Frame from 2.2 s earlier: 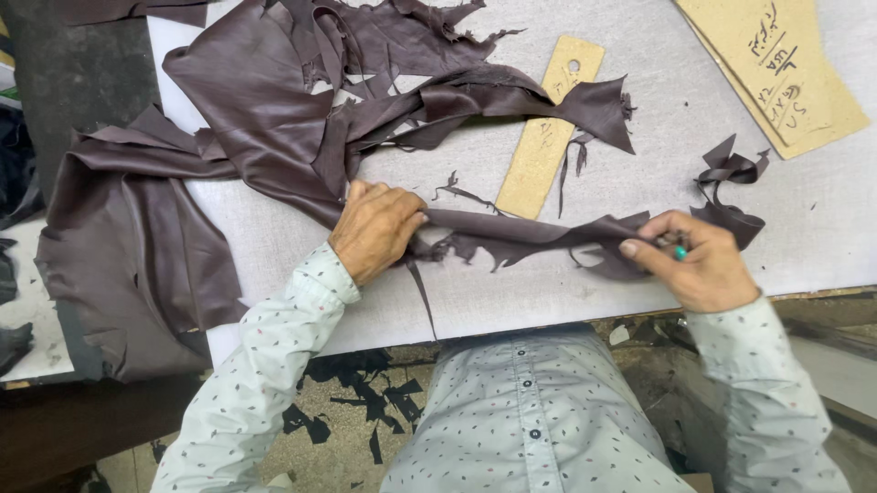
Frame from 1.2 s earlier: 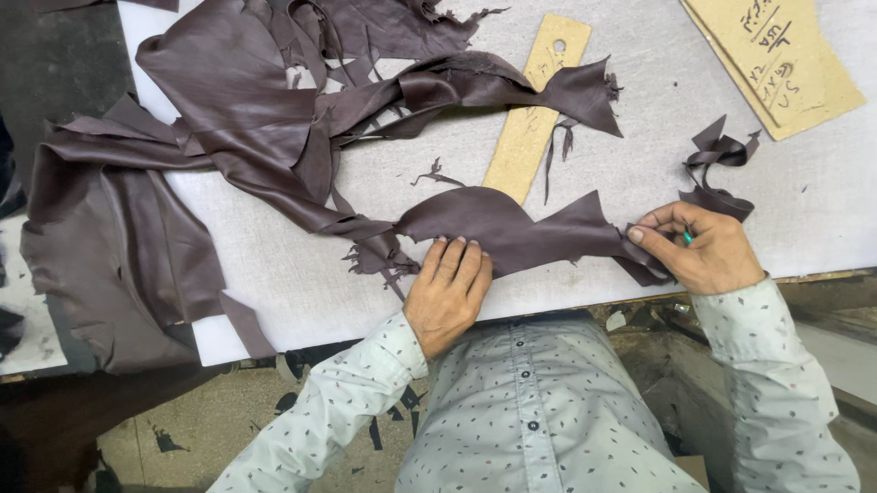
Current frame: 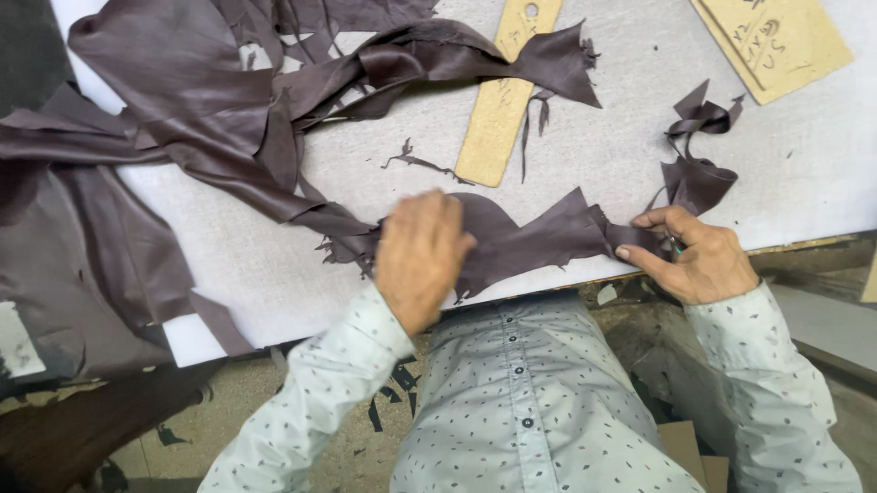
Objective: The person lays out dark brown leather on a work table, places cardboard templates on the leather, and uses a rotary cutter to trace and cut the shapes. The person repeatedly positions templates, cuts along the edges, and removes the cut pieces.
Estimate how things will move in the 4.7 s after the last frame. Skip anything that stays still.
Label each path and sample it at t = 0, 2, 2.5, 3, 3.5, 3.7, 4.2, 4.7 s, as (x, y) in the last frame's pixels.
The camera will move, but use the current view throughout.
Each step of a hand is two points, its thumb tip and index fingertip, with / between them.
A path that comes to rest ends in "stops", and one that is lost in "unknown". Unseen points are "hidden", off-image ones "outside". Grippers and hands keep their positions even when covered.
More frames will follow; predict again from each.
large dark brown leather hide: (199, 103) (222, 165) (201, 126) (214, 133) (219, 133) (221, 130) (210, 130) (198, 123)
narrow cardboard template with hole: (504, 89) hidden (515, 268) (520, 267) (527, 272) (529, 271) (518, 266) (531, 248)
teal-handled cutter: (671, 244) hidden hidden (628, 295) (632, 289) (634, 293) (673, 291) (548, 305)
left hand: (472, 247)/(451, 199) (466, 315)/(436, 276) (450, 303)/(438, 268) (448, 294)/(441, 253) (457, 304)/(437, 254) (452, 297)/(436, 250) (448, 296)/(438, 246) (505, 249)/(536, 234)

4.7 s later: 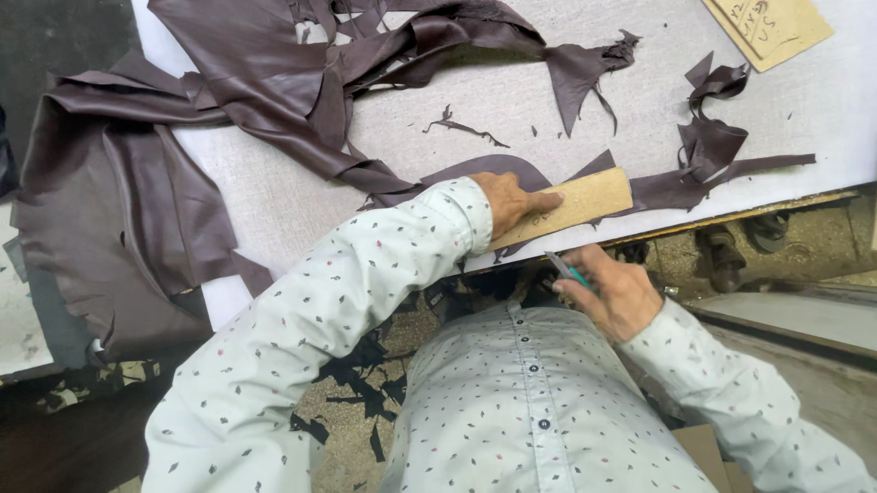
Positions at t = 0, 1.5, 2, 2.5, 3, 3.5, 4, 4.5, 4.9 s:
narrow cardboard template with hole: (565, 204) (548, 214) (531, 230) (563, 207) (537, 217) (510, 202) (387, 162) stops
teal-handled cutter: (573, 274) (615, 197) (644, 228) (556, 202) (858, 152) (635, 271) (468, 237) (483, 298) (604, 301)
rectangular brown leather strip: hidden hidden hidden hidden hidden (549, 220) (549, 220) (549, 220) (568, 212)
left hand: (531, 218)/(559, 204) (489, 245)/(544, 202) (518, 266)/(544, 217) (575, 323)/(530, 260) (566, 309)/(541, 230) (479, 246)/(452, 200) (446, 241)/(434, 232) (443, 241)/(438, 231) (543, 230)/(530, 201)
right hand: (569, 287)/(575, 269) (624, 210)/(626, 193) (642, 241)/(642, 225) (486, 233)/(464, 212) (732, 167)/(713, 148) (630, 266)/(634, 244) (472, 256)/(472, 232) (493, 310)/(489, 286) (581, 300)/(595, 274)

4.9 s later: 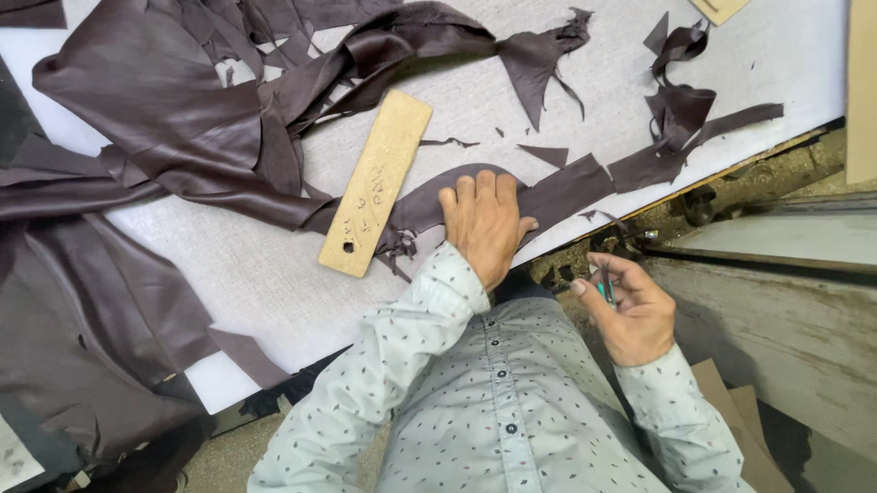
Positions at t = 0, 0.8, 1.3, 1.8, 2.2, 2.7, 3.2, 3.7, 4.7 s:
teal-handled cutter: (606, 285) (619, 215) (403, 273) (330, 298) (380, 258) (378, 266) (385, 263) (431, 243) (548, 74)
rectangular brown leather strip: (551, 199) (515, 162) (322, 206) (151, 199) outside outside outside outside outside
left hand: (532, 225)/(513, 198) (507, 173)/(483, 168) (243, 198)/(234, 195) (64, 170)/(53, 168) outside outside outside outside (490, 106)/(471, 108)
right hand: (583, 287)/(592, 259) (570, 223)/(563, 177) (372, 287)/(380, 291) (298, 307)/(319, 310) (348, 263)/(355, 270) (349, 268)/(354, 271) (355, 266)/(364, 269) (403, 245)/(411, 254) (502, 97)/(500, 30)

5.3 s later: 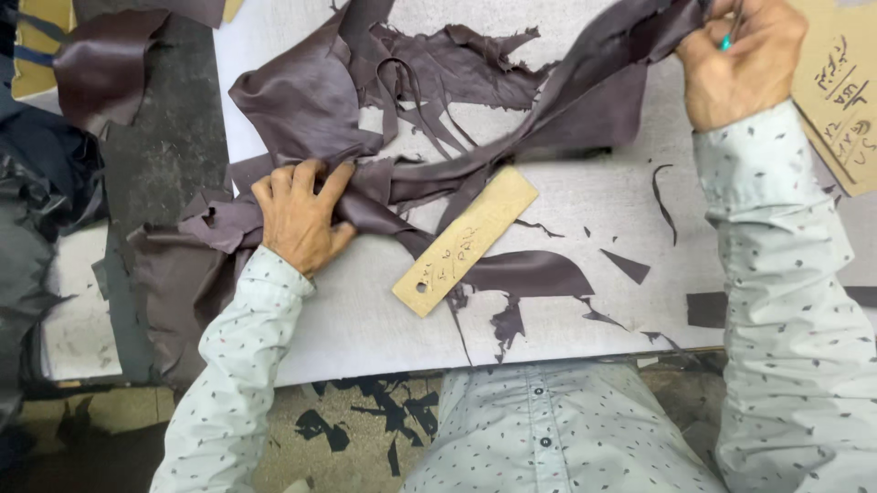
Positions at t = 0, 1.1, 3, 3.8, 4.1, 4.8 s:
large dark brown leather hide: (322, 137) (306, 109) (298, 119) (309, 134) (297, 135) (307, 123)
teal-handled cutter: (730, 30) (700, 142) outside (794, 228) (720, 172) (720, 214)
ragged brown leather scrap: hidden (600, 126) (665, 284) stops
left hand: (350, 226)/(349, 166) (281, 127)/(265, 34) (647, 225)/(650, 179) (419, 176)/(421, 157) (411, 171)/(411, 154) (397, 156)/(406, 123)
right hand: (684, 49)/(680, 49) (660, 134)/(673, 137) outside (755, 206)/(753, 214) (685, 176)/(711, 157) (671, 217)/(694, 179)

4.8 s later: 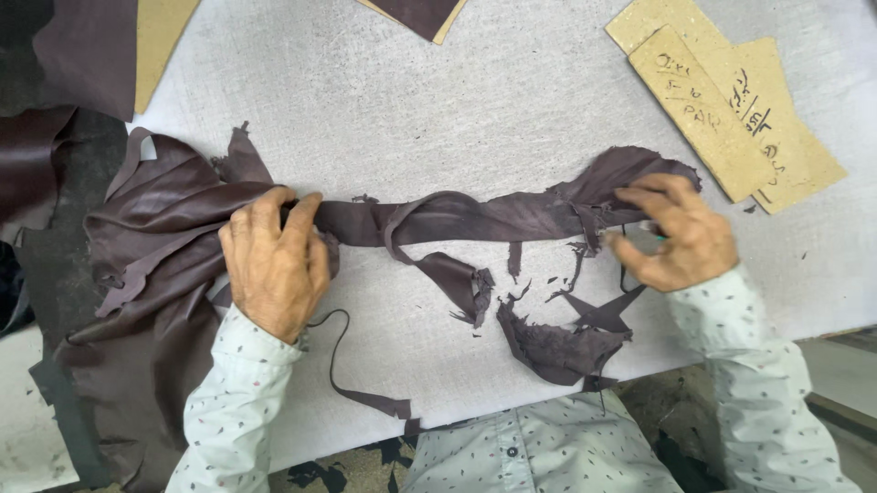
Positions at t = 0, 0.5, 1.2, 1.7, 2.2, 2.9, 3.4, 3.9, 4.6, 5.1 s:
large dark brown leather hide: (206, 219) (217, 224) (220, 232) (220, 226) (212, 231) (210, 228) (209, 228) (205, 229) (201, 236) (198, 242)
teal-handled cutter: (658, 233) (687, 187) (589, 232) (680, 265) (643, 235) (651, 243) (700, 180) (738, 164) (792, 169) (752, 154)
left hand: (309, 231)/(312, 197) (401, 223)/(397, 213) (445, 264)/(444, 222) (481, 251)/(469, 181) (464, 253)/(477, 236) (478, 296)/(483, 289) (465, 259)/(481, 232) (416, 220)/(393, 191) (440, 219)/(420, 158) (557, 271)/(530, 172)
right hand: (611, 239)/(628, 199) (647, 171)/(651, 152) (570, 221)/(572, 190) (610, 256)/(580, 229) (534, 233)/(520, 193) (525, 245)/(520, 193) (656, 185)/(700, 180) (691, 177)/(730, 159) (707, 132)/(719, 146) (695, 132)/(721, 108)

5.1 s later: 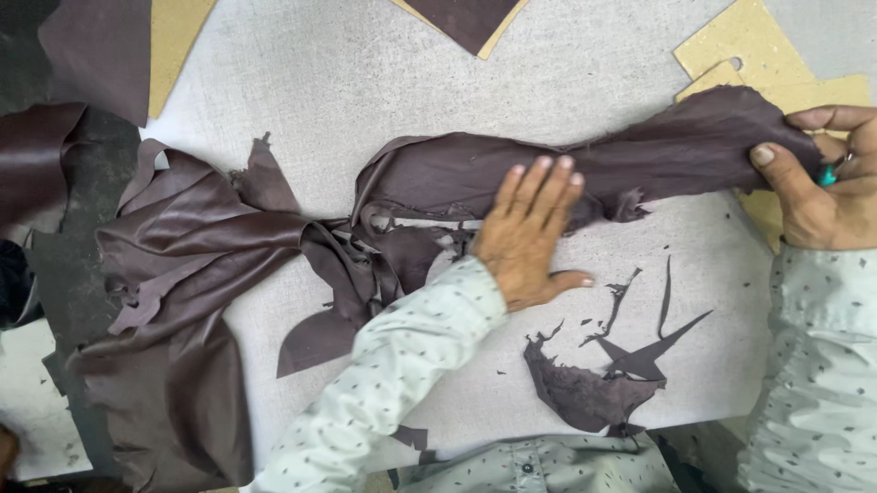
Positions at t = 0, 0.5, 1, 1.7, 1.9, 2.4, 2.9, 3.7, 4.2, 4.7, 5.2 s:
large dark brown leather hide: (226, 240) (221, 230) (229, 228) (219, 235) (212, 232) (227, 213) (248, 210) (225, 234) (224, 222) (218, 237) (214, 246)
teal-handled cutter: (826, 175) (751, 185) (722, 186) (735, 189) (734, 186) (848, 183) (839, 235) (575, 305) (628, 341) (689, 381) (674, 365)
left hand: (593, 283)/(570, 176) (501, 207)/(454, 118) (582, 261)/(549, 157) (588, 243)/(546, 134) (470, 207)/(396, 119) (414, 232)/(430, 193) (560, 285)/(531, 208) (505, 282)/(478, 215) (545, 333)/(552, 264) (509, 326)/(535, 284) (505, 335)/(528, 271)
right hand: (763, 146)/(794, 121) (723, 166)/(762, 143) (698, 171)/(708, 160) (717, 172)/(722, 168) (720, 171)/(726, 166) (816, 163)/(806, 151) (808, 216)/(817, 204) (562, 309)/(584, 256) (563, 335)/(599, 271) (581, 327)/(571, 288) (564, 337)/(551, 287)

